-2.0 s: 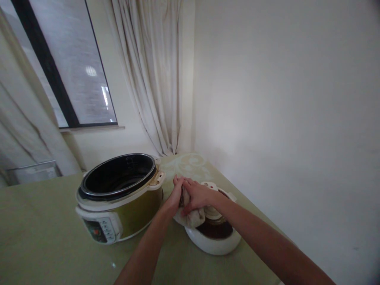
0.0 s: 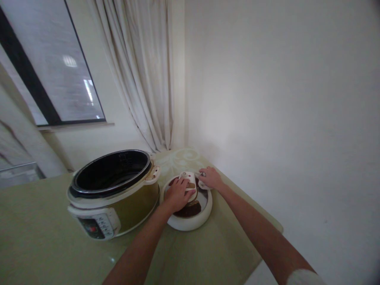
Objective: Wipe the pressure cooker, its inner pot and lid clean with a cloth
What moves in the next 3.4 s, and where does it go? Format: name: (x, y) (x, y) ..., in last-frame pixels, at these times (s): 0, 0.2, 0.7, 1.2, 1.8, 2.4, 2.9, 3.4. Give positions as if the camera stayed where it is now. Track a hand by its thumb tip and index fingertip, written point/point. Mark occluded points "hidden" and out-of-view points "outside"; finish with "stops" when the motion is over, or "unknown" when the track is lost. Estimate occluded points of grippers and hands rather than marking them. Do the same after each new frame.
white and brown cooker lid: (188, 202) (186, 201) (188, 203) (199, 205) (196, 206) (191, 207) (190, 208) (195, 210)
beige patterned cloth: (204, 180) (203, 181) (212, 205) (161, 216) (214, 190) (218, 223) (187, 178) (190, 178)
left hand: (193, 189)/(190, 184) (193, 189)/(190, 183) (197, 190)/(191, 186) (209, 192)/(198, 187) (206, 191)/(198, 188) (201, 192)/(195, 187) (194, 195)/(195, 186) (200, 198)/(201, 192)
right hand: (199, 176)/(199, 172) (200, 176)/(201, 172) (209, 208)/(205, 197) (159, 234)/(152, 221) (212, 187)/(208, 182) (219, 221)/(213, 208) (187, 174)/(184, 172) (190, 174)/(185, 173)

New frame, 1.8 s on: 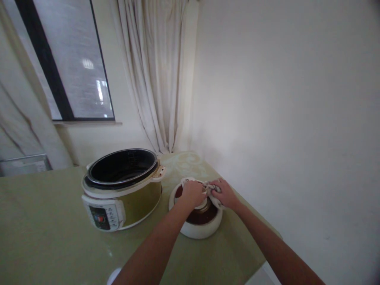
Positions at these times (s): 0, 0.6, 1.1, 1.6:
beige patterned cloth: (215, 195) (217, 227) (189, 180) (192, 181)
left hand: (207, 194)/(200, 191) (202, 195)/(197, 190) (195, 197)/(197, 189) (201, 201)/(203, 195)
right hand: (213, 191)/(209, 186) (218, 225)/(213, 212) (190, 177)/(186, 174) (192, 177)/(188, 176)

